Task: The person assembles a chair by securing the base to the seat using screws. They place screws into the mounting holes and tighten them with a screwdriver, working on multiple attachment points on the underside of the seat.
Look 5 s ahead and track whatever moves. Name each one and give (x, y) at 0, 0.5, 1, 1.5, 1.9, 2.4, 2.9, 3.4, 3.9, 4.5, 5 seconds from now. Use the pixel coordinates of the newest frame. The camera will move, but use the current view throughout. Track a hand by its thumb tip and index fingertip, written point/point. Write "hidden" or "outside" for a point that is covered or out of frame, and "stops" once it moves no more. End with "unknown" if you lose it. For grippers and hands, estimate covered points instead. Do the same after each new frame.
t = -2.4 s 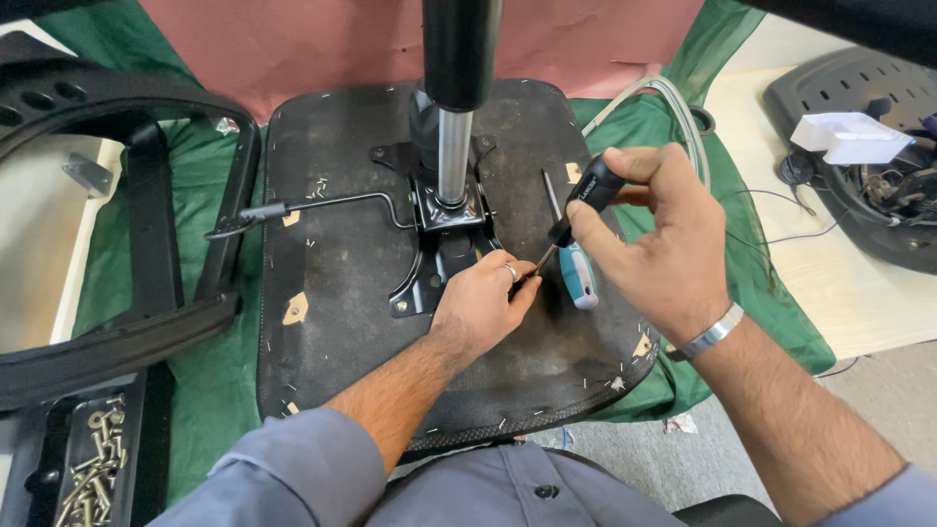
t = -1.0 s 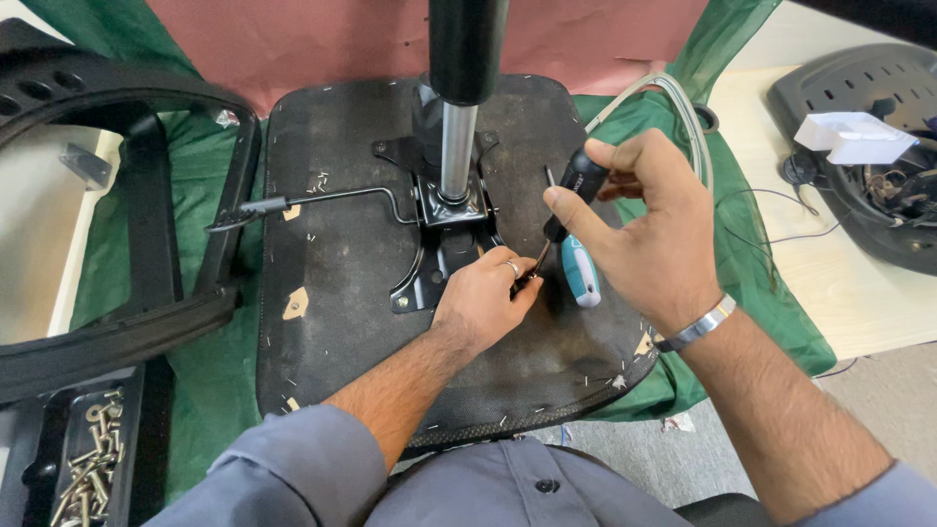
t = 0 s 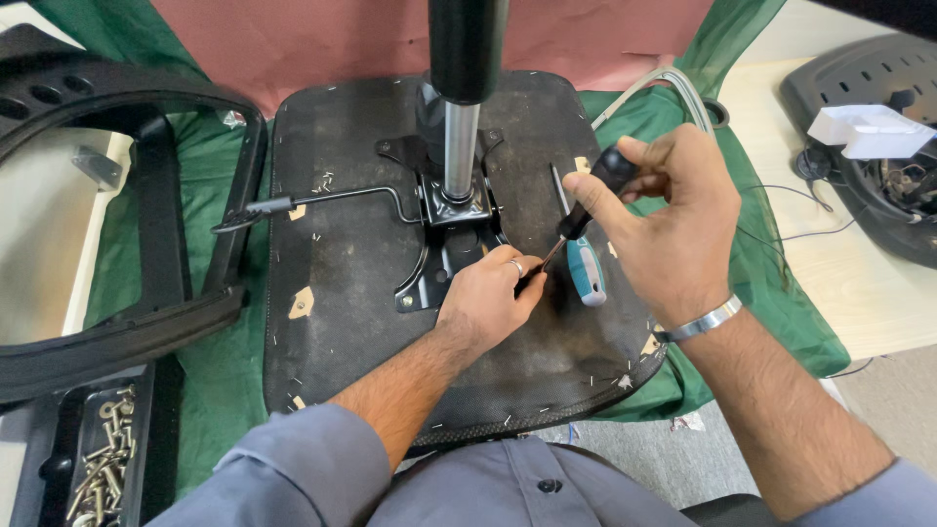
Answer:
black-handled screwdriver: (589, 202) (569, 199) (588, 200) (577, 201) (573, 204) (581, 199) (612, 212) (600, 216) (591, 211) (598, 208) (602, 212)
left hand: (541, 279)/(537, 265) (540, 278)/(534, 266) (535, 283)/(536, 269) (534, 280)/(534, 264) (535, 279)/(536, 264) (536, 278)/(537, 265) (544, 277)/(540, 266) (541, 279)/(537, 265) (539, 279)/(537, 266) (522, 306)/(529, 284) (520, 312)/(524, 287)
right hand: (580, 179)/(639, 164) (566, 213)/(597, 168) (571, 190)/(640, 171) (571, 194)/(607, 159) (564, 206)/(604, 170) (564, 191)/(620, 166) (612, 208)/(675, 191) (600, 222)/(647, 192) (587, 215)/(640, 193) (606, 208)/(647, 177) (595, 200)/(660, 183)

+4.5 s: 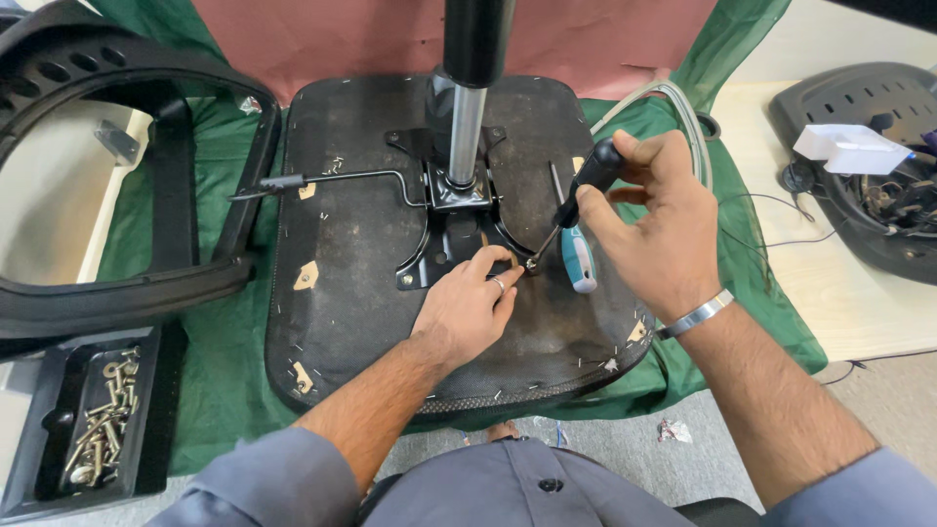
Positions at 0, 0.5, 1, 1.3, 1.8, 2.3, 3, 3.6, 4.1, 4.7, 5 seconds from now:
left hand: (511, 293)/(518, 273) (508, 299)/(514, 276) (564, 239)/(545, 202) (558, 221)/(557, 197) (567, 222)/(569, 175) (560, 223)/(576, 182) (560, 220)/(568, 202) (561, 226)/(581, 174) (582, 239)/(572, 183) (577, 223)/(583, 192) (582, 234)/(570, 203)
right hand: (588, 194)/(626, 165) (579, 186)/(639, 172) (568, 176)/(595, 153) (565, 178)/(601, 162) (579, 178)/(607, 154) (584, 181)/(623, 168) (567, 183)/(618, 178) (585, 195)/(617, 172) (577, 178)/(626, 175) (587, 180)/(614, 168) (572, 181)/(613, 175)

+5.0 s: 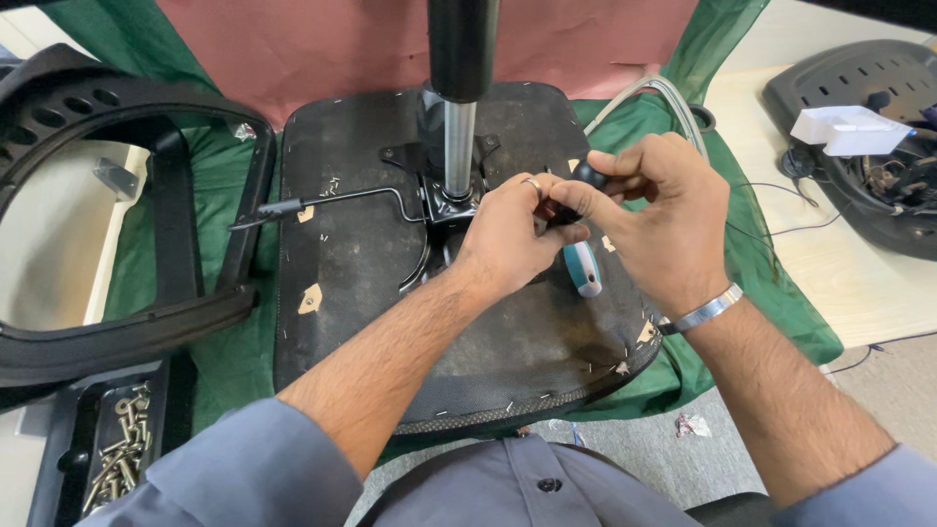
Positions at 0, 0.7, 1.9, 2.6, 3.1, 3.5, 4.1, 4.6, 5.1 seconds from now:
left hand: (580, 233)/(566, 203) (563, 225)/(574, 186) (563, 233)/(558, 201) (578, 238)/(565, 184) (571, 235)/(570, 187) (558, 234)/(565, 169) (559, 241)/(554, 197) (558, 240)/(560, 212) (553, 226)/(555, 205)
right hand: (564, 181)/(605, 173) (575, 178)/(616, 174) (567, 193)/(597, 168) (565, 183)/(591, 161) (567, 195)/(580, 153) (565, 188)/(594, 166) (565, 188)/(607, 178) (565, 193)/(608, 190) (571, 196)/(594, 174)

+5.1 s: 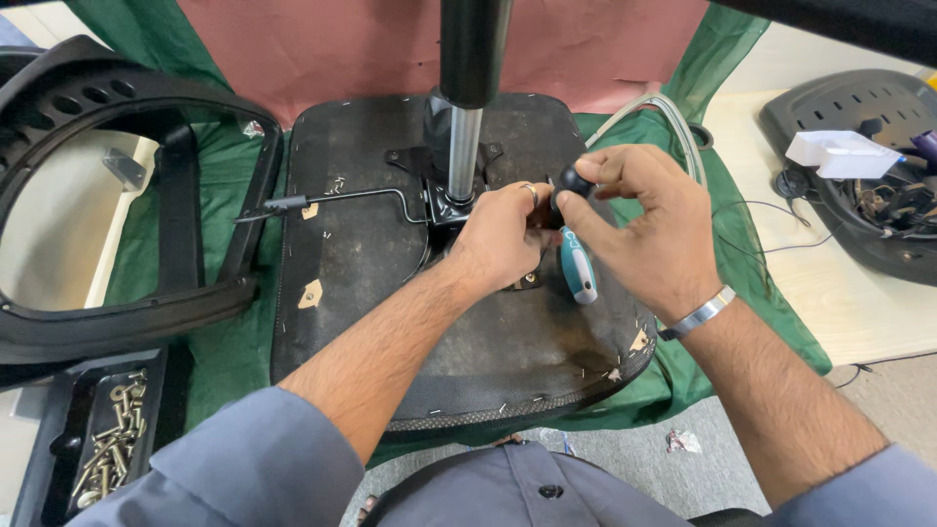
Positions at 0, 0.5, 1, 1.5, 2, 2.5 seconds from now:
left hand: (554, 232)/(556, 212) (558, 240)/(564, 187) (540, 233)/(574, 186) (561, 244)/(575, 228) (568, 240)/(570, 217) (574, 253)/(559, 219)
right hand: (572, 203)/(595, 182) (570, 204)/(595, 177) (578, 198)/(602, 182) (560, 193)/(614, 200) (562, 197)/(608, 190) (579, 205)/(607, 190)

